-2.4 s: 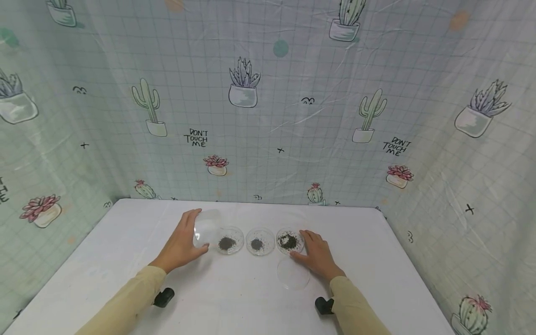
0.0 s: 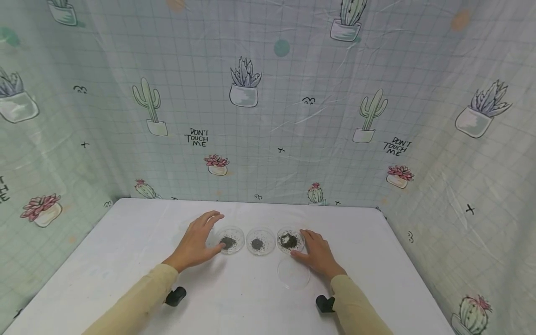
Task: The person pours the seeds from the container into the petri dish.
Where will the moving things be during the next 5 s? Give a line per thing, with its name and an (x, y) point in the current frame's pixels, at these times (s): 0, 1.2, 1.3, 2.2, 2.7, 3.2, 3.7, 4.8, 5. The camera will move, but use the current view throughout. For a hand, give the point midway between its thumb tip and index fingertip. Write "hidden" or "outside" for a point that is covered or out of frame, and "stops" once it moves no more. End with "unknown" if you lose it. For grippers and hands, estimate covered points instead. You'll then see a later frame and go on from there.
clear petri dish lid: (294, 273) (294, 273) (294, 273) (294, 273) (294, 273) (293, 275) (284, 278) (283, 279) (280, 273)
left hand: (222, 231) (255, 252) (257, 253) (273, 270) (282, 275) (287, 281) (283, 275) (287, 279) (284, 273)

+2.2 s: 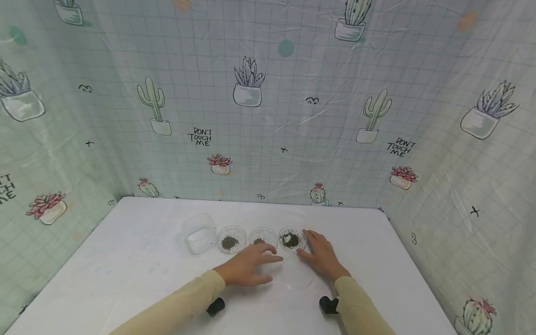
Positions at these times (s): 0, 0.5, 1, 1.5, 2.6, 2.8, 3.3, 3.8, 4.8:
clear petri dish lid: (296, 274) (296, 274) (295, 275) (286, 278) (285, 279) (283, 273) (279, 262) (279, 248) (290, 239)
left hand: (275, 270) (285, 276) (289, 282) (286, 275) (289, 279) (287, 273) (283, 261) (284, 249) (291, 238)

